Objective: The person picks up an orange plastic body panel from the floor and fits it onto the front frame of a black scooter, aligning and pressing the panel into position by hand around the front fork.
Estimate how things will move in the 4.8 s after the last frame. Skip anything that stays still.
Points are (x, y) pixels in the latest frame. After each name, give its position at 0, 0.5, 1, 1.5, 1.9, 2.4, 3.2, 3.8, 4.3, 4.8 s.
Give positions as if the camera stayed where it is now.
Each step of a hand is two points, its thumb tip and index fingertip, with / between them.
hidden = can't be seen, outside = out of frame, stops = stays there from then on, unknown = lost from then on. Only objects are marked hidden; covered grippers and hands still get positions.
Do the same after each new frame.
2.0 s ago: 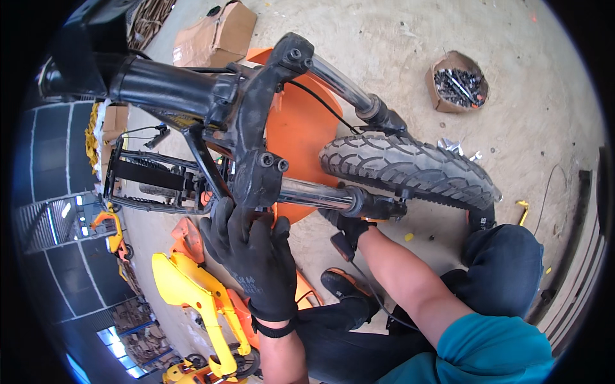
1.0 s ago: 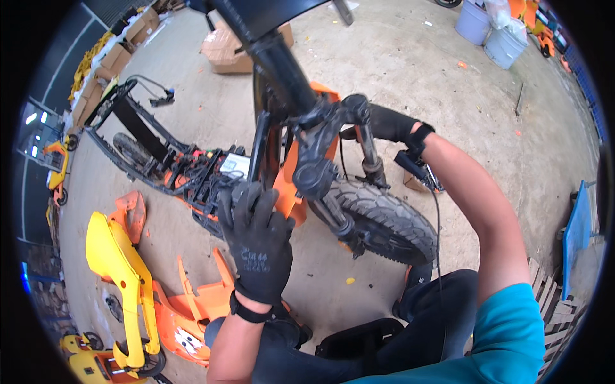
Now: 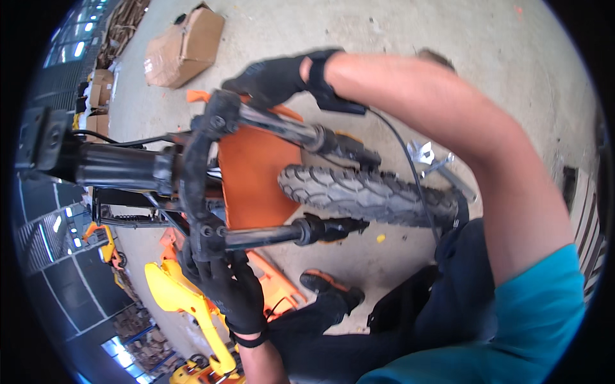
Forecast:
orange plastic body panel: (258, 173) (253, 182) (248, 181) (246, 181) (252, 177) (267, 169) (236, 176) (251, 216) (251, 216) (262, 239)
left hand: (233, 251)/(212, 228) (231, 250)/(220, 238) (232, 246)/(203, 232) (224, 233)/(208, 230) (230, 235)/(204, 226) (239, 231)/(204, 219) (210, 251)/(190, 241) (222, 247)/(219, 234) (224, 257)/(223, 248) (228, 254)/(229, 244)
right hand: (241, 109)/(226, 96) (241, 96)/(229, 86) (231, 102)/(220, 90) (226, 108)/(214, 93) (228, 107)/(213, 93) (226, 109)/(210, 87) (256, 85)/(240, 75) outside (247, 252)/(223, 233) (235, 248)/(239, 224)

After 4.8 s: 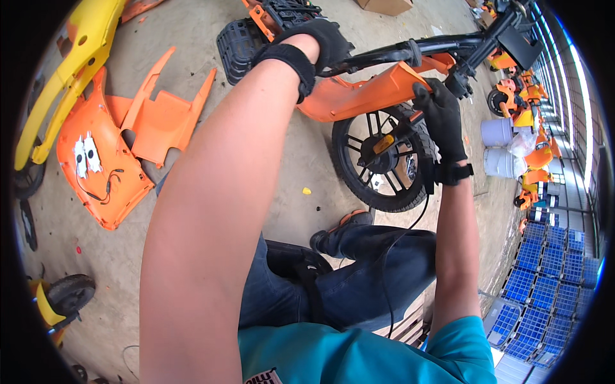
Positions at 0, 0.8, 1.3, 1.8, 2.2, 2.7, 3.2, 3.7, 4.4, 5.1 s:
orange plastic body panel: (370, 93) (386, 88) (402, 87) (400, 76) (394, 79) (391, 77) (398, 78) (386, 78) (391, 82) (374, 83)
left hand: (327, 56)/(326, 54) (358, 101)/(351, 95) (391, 86)/(384, 90) (373, 80)/(365, 83) (363, 81)/(367, 85) (361, 79)/(361, 81) (371, 79)/(372, 84) (376, 93)/(366, 90) (389, 100)/(378, 88) (349, 119)/(348, 96)
right hand: (416, 88)/(417, 87) (417, 89)/(415, 89) (421, 92)/(419, 93) (407, 91)/(411, 88) (394, 95)/(399, 90) (388, 95)/(391, 89) (398, 97)/(400, 92) (396, 105)/(403, 97) (409, 92)/(409, 98) (402, 91)/(408, 87)

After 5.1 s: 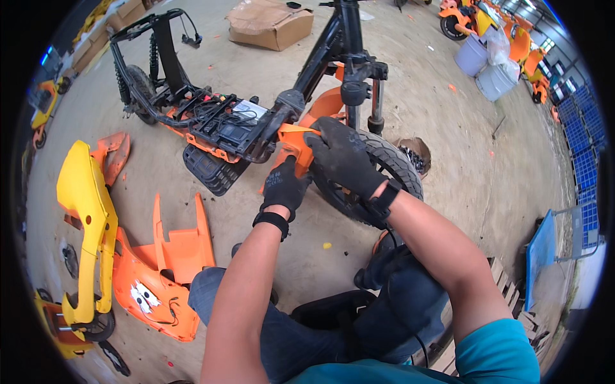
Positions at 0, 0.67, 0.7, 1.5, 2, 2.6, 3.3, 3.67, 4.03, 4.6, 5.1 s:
orange plastic body panel: (303, 134) (314, 134) (316, 134) (301, 131) (300, 133) (313, 136) (300, 154) (291, 158) (293, 164) (328, 151) (340, 157)
left hand: (308, 177)/(296, 158) (309, 177)/(297, 162) (309, 177)/(298, 163) (298, 181)/(290, 169) (298, 182)/(290, 171) (300, 189)/(287, 179) (282, 218)/(273, 209) (262, 239)/(255, 229) (272, 260)/(270, 253) (301, 227)/(299, 220) (306, 205)/(300, 197)
right hand: (311, 138)/(316, 127) (347, 137)/(347, 122) (356, 134)/(357, 118) (375, 168)/(390, 151) (378, 167)/(390, 150) (378, 164)/(391, 148) (378, 163)/(391, 144) (376, 164)/(387, 146) (374, 163)/(384, 141) (372, 165)/(381, 144) (363, 108)/(360, 105)

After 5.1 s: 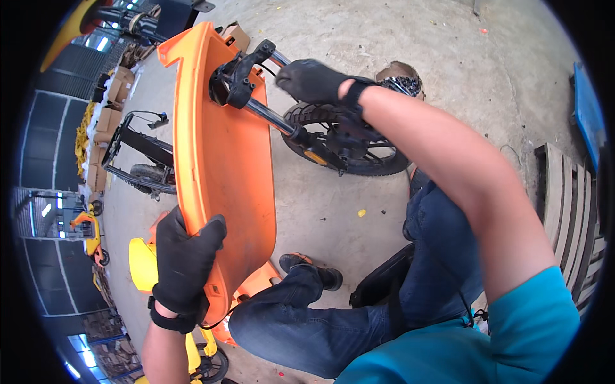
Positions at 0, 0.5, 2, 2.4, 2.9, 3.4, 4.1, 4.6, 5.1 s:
orange plastic body panel: (231, 168) (237, 172) (247, 163) (254, 159) (248, 158) (247, 166) (252, 170) (247, 158) (248, 158)
left hand: (218, 221)/(217, 216) (228, 164)/(219, 178) (273, 191)/(269, 185) (280, 196)/(276, 193) (272, 206)/(271, 201) (270, 207)/(261, 194) (276, 178)/(259, 166) (281, 200)/(269, 192) (294, 197)/(272, 183)
right hand: (282, 87)/(282, 85) (269, 117)/(261, 107) (272, 115)/(265, 115) (273, 111)/(270, 108) (255, 98)/(257, 102) (253, 100)/(259, 102) (244, 100)/(245, 105) (238, 93)/(239, 102) (241, 93)/(243, 102)

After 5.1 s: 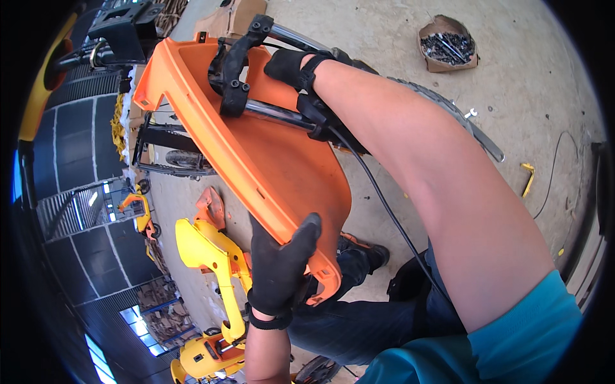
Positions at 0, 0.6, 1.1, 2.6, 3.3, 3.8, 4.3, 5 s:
orange plastic body panel: (267, 161) (265, 162) (269, 171) (287, 113) (270, 129) (257, 148) (246, 159) (236, 185)
left hand: (315, 224)/(292, 201) (302, 226)/(296, 215) (301, 226)/(288, 210) (299, 221)/(260, 185) (286, 231)/(269, 203) (283, 228)/(269, 210) (254, 248)/(242, 220) (202, 351)/(193, 287)
right hand: (253, 77)/(260, 85) (268, 75)/(278, 76) (309, 75)/(303, 76) (318, 160)/(306, 157) (309, 146)/(305, 147) (308, 149)/(311, 143) (310, 164)/(309, 170) (297, 177)/(283, 186)

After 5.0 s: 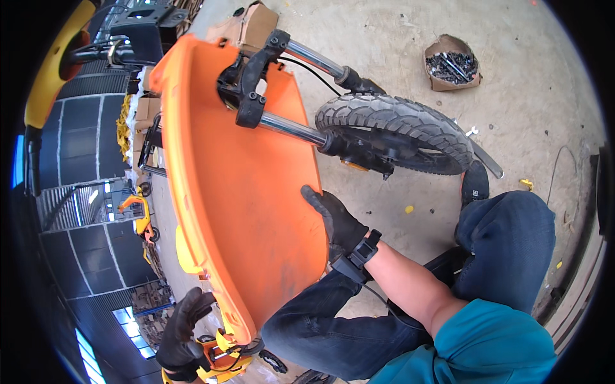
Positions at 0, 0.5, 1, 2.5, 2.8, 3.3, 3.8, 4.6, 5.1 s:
orange plastic body panel: (245, 192) (262, 195) (251, 183) (253, 166) (257, 168) (260, 170) (258, 168) (240, 174) (246, 174)
left hand: (202, 352)/(195, 289) (263, 361)/(240, 325) (279, 319)/(259, 319) (285, 278)/(282, 273) (282, 280)/(279, 269) (241, 268)/(235, 241) (240, 167)/(222, 139) (215, 110)/(208, 86) (222, 219)/(203, 179)
right hand: (304, 188)/(290, 196) (306, 183)/(287, 197) (310, 168)/(305, 182) (315, 157)/(312, 151) (315, 157)/(309, 151) (323, 159)/(314, 153) (314, 155)/(308, 154) (288, 172)/(284, 193) (299, 166)/(292, 176)

